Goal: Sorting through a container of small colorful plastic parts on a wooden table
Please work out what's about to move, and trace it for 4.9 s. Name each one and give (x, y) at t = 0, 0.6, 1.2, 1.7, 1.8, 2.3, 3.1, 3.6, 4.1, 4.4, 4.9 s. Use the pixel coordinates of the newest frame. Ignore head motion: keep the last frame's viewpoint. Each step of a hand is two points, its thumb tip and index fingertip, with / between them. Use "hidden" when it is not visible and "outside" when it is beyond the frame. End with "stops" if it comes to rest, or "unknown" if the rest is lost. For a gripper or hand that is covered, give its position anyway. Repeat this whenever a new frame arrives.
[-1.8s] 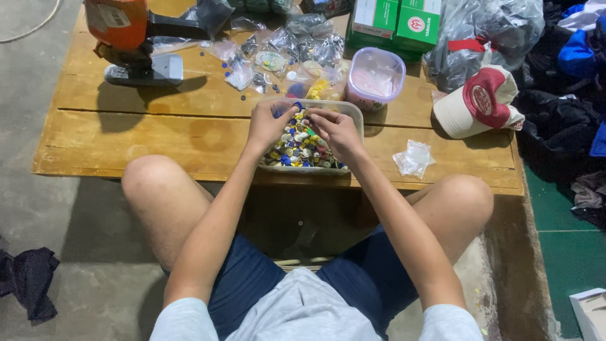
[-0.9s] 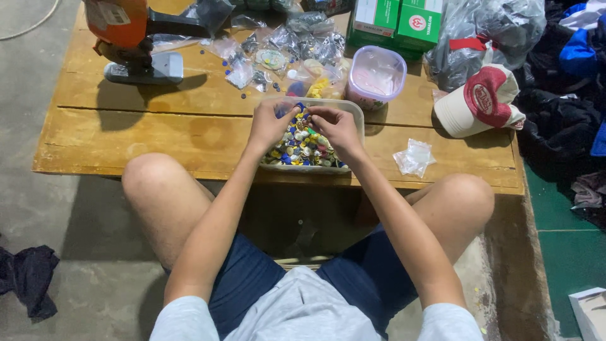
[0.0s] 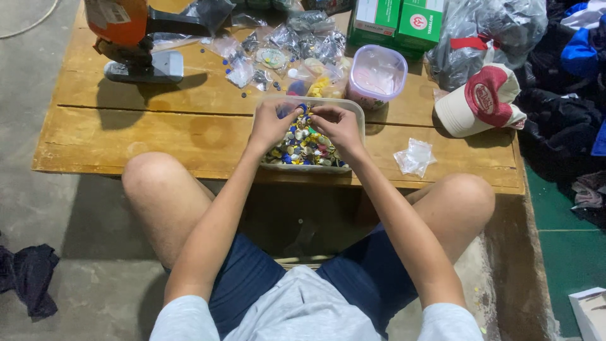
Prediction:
small clear plastic bag: (283, 112) (286, 113) (299, 118) (296, 117) (295, 116) (292, 117) (297, 123) (303, 130) stops
left hand: (302, 111)/(301, 108) (304, 113)/(301, 111) (305, 121)/(312, 116) (302, 117)/(308, 110) (303, 114)/(308, 109) (302, 120)/(302, 115) (309, 126)/(302, 123) (320, 143)/(308, 128) (319, 142)/(302, 129) (318, 144)/(303, 128) (313, 138)/(305, 121)
right hand: (310, 117)/(314, 109) (316, 115)/(317, 108) (312, 112)/(310, 114) (310, 112)/(309, 110) (311, 113)/(310, 111) (321, 114)/(314, 114) (324, 118)/(318, 108) (323, 124)/(309, 111) stops

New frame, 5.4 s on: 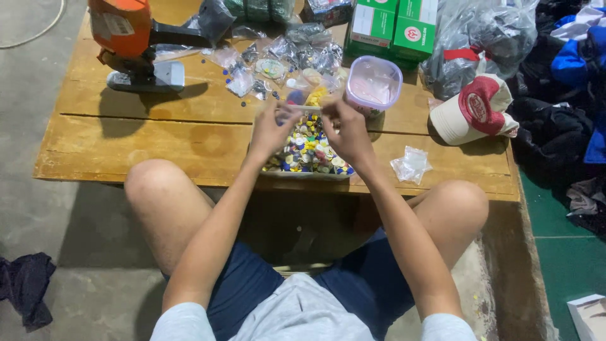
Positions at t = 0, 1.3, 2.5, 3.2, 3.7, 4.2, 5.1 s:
small clear plastic bag: (283, 117) (286, 129) (286, 135) (292, 135) (297, 134) (291, 125) (294, 130)
left hand: (303, 115)/(294, 112) (294, 131)/(290, 124) (293, 143)/(290, 140) (294, 142)/(296, 135) (300, 136)/(302, 132) (298, 128)/(300, 114) (302, 133)/(302, 124)
right hand: (321, 118)/(321, 112) (317, 138)/(312, 135) (308, 146)/(309, 139) (312, 141)/(313, 136) (316, 142)/(313, 136) (326, 133)/(318, 122) (319, 136)/(313, 132)

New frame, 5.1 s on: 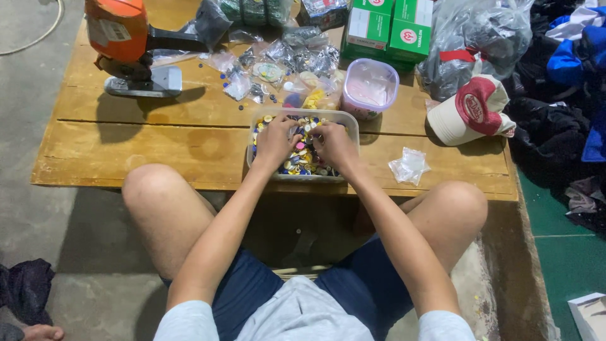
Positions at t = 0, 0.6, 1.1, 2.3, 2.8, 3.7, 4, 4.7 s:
left hand: (299, 136)/(299, 127) (293, 129)/(294, 123) (290, 137)/(290, 130) (299, 130)/(299, 127) (302, 132)/(301, 127) (305, 132)/(303, 127) (302, 140)/(301, 129) (310, 148)/(306, 131)
right hand: (316, 139)/(310, 135) (311, 138)/(305, 134) (306, 140)/(302, 136) (306, 129)/(306, 123) (305, 127)/(305, 122) (312, 121)/(309, 115) (307, 124)/(303, 117) (301, 130)/(297, 131)

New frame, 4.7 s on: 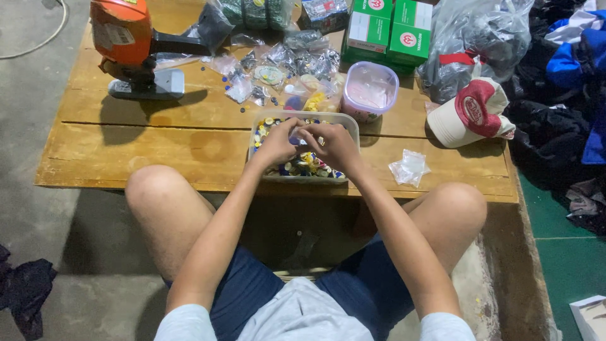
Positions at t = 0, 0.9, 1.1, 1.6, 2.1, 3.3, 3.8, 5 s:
small clear plastic bag: (296, 137) (282, 139) (290, 143) (283, 128) (291, 142) (294, 147) stops
left hand: (310, 150)/(306, 133) (285, 148)/(278, 150) (298, 150)/(291, 150) (291, 127)/(290, 120) (296, 134)/(292, 136) (304, 152)/(298, 144) (299, 154)/(300, 147) (300, 145)/(299, 141)
right hand: (302, 131)/(298, 133) (332, 154)/(333, 146) (318, 163)/(321, 159) (323, 139)/(315, 133) (315, 151)/(316, 150) (313, 151)/(317, 149) (313, 155)/(308, 154) (309, 147)/(305, 141)

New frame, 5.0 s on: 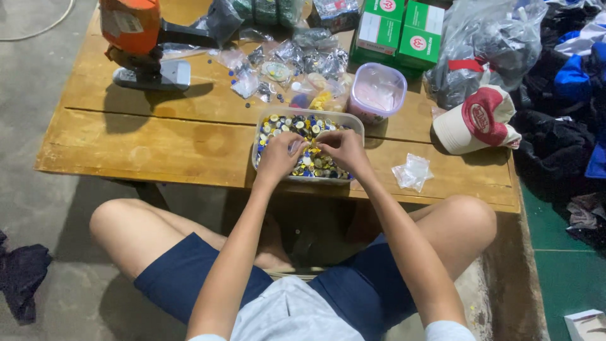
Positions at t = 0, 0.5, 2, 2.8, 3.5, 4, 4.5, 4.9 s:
small clear plastic bag: (295, 147) (295, 145) (289, 140) (292, 142) (290, 144) (295, 138) (293, 140) (289, 135)
left hand: (305, 144)/(304, 140) (312, 147)/(303, 131) (302, 133)/(301, 136) (306, 138)/(301, 142) (304, 144)/(303, 138) (305, 141)/(305, 134) (302, 137)/(303, 134) (299, 132)/(295, 123)
right hand: (314, 148)/(311, 141) (315, 158)/(308, 157) (334, 173)/(337, 171) (331, 169)/(333, 169) (329, 161)/(327, 159) (501, 245)/(517, 220) (511, 164)/(516, 161) (328, 153)/(331, 138)

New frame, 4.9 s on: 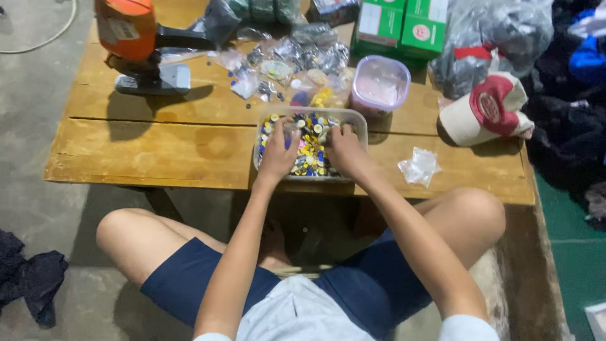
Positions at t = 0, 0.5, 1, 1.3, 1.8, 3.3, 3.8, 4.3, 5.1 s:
small clear plastic bag: (289, 135) (296, 128) (299, 134) (300, 139) (299, 139) (303, 137) (314, 131) (301, 134) (304, 141)
left hand: (299, 132)/(295, 123) (302, 114)/(307, 114) (312, 141)/(306, 126) (313, 142)/(310, 130) (314, 142)/(313, 130) (311, 142)/(312, 130) (315, 132)/(317, 127) (315, 134)/(315, 128) (313, 141)/(318, 131)
right hand: (330, 152)/(333, 136) (343, 146)/(339, 132) (329, 139)/(325, 134) (321, 145)/(322, 140) (320, 140)/(316, 129) (323, 138)/(320, 130) (329, 132)/(325, 125) (318, 135)/(319, 126) (316, 140)/(316, 132)

